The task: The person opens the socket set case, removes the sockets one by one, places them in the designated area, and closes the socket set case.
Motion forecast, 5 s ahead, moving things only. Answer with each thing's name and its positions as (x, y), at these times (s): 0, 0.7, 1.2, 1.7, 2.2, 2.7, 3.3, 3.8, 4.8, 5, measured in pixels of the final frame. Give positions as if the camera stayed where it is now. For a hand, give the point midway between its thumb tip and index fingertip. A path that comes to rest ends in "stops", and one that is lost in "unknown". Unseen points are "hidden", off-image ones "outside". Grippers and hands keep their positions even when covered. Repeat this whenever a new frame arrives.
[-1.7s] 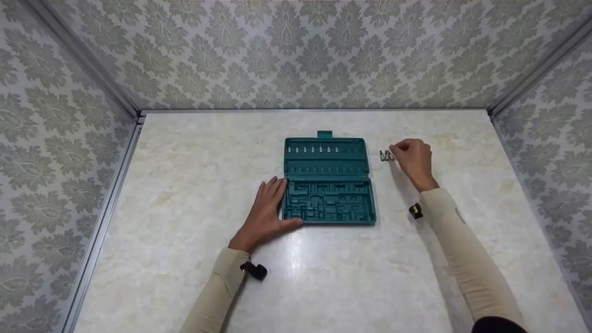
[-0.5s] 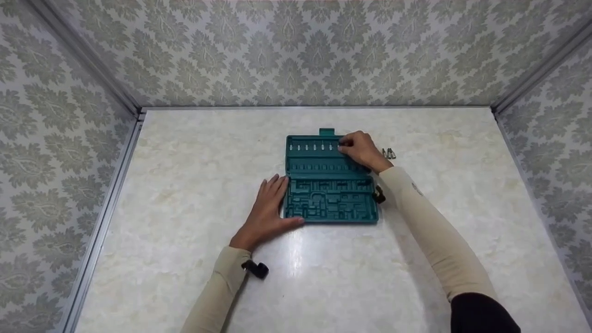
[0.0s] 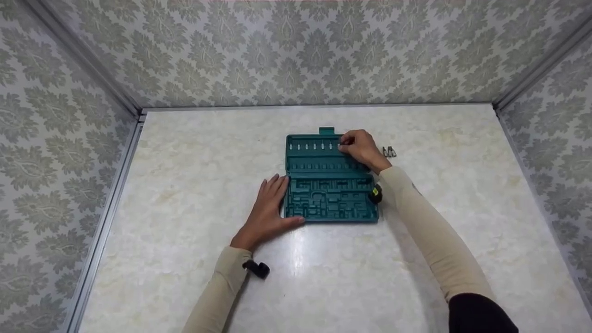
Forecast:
small silver bit socket: (339, 146) (370, 130) (401, 143) (399, 150) stops
right hand: (334, 143) (364, 130) (394, 145) (394, 149) (393, 150) (377, 142) (337, 142) (325, 141) stops

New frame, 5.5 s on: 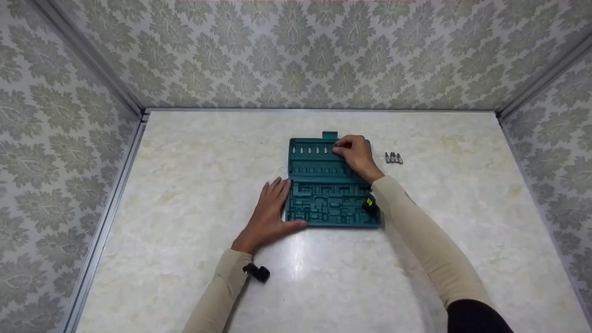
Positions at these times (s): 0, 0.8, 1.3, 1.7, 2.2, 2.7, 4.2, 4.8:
small silver bit socket: (334, 148) (347, 137) (382, 144) (406, 152) (410, 156) (406, 158) stops
right hand: (329, 146) (339, 138) (373, 146) (398, 152) (403, 155) (401, 157) (352, 147) (325, 147)

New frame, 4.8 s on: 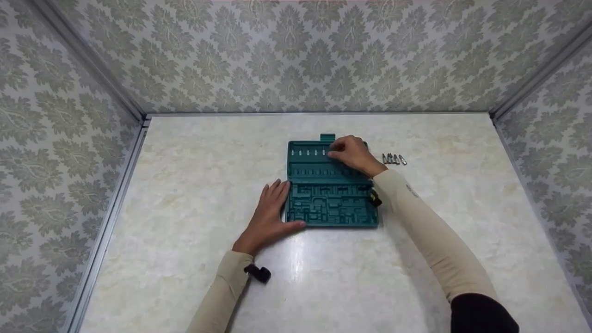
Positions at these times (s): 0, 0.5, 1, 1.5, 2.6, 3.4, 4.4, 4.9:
small silver bit socket: (324, 153) (324, 152) (324, 151) (325, 150) (331, 141) (381, 141) (412, 156) (410, 157)
right hand: (324, 149) (319, 148) (319, 150) (319, 149) (325, 141) (373, 143) (404, 157) (404, 156)

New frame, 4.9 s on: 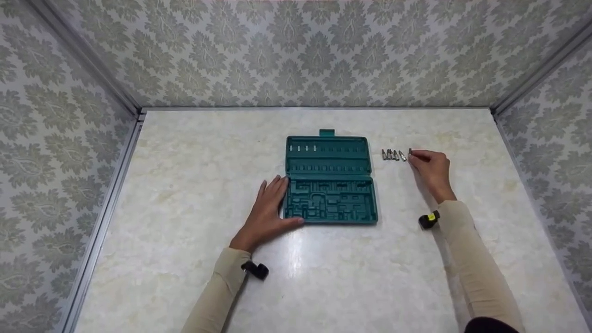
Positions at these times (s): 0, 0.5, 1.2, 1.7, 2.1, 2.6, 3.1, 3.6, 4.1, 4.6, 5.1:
small silver bit socket: (314, 148) (314, 148) (314, 148) (314, 148) (314, 148) (314, 148) (314, 148) (314, 148) (315, 147) (315, 146) (333, 140)
right hand: (403, 152) (402, 153) (405, 146) (379, 144) (350, 144) (318, 144) (308, 144) (308, 145) (309, 145) (310, 142) (328, 138)

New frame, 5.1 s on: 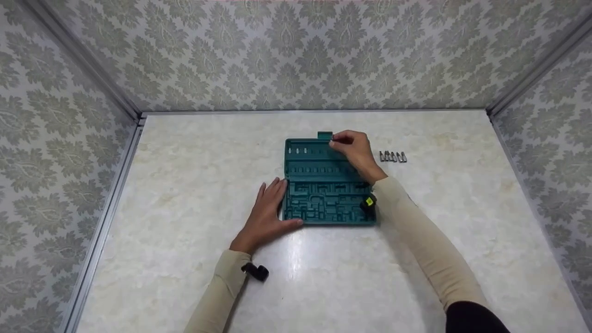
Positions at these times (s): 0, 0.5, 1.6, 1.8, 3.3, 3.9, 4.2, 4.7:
small silver bit socket: (331, 142) (354, 149) (409, 153) (414, 155) (409, 157) stops
right hand: (326, 140) (348, 147) (400, 153) (406, 154) (402, 155) (397, 147) (378, 149) (347, 147)

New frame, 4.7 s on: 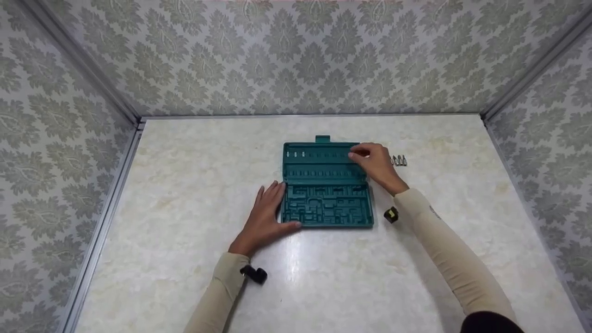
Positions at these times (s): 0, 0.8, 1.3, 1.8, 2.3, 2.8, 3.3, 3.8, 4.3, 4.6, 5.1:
small silver bit socket: (303, 154) (303, 154) (304, 153) (303, 153) (304, 152) (304, 150) (316, 145) (340, 150) (360, 158) (373, 159) (401, 157)
right hand: (344, 150) (305, 150) (298, 150) (297, 151) (298, 150) (300, 147) (311, 146) (333, 151) (353, 157) (366, 159) (394, 156)

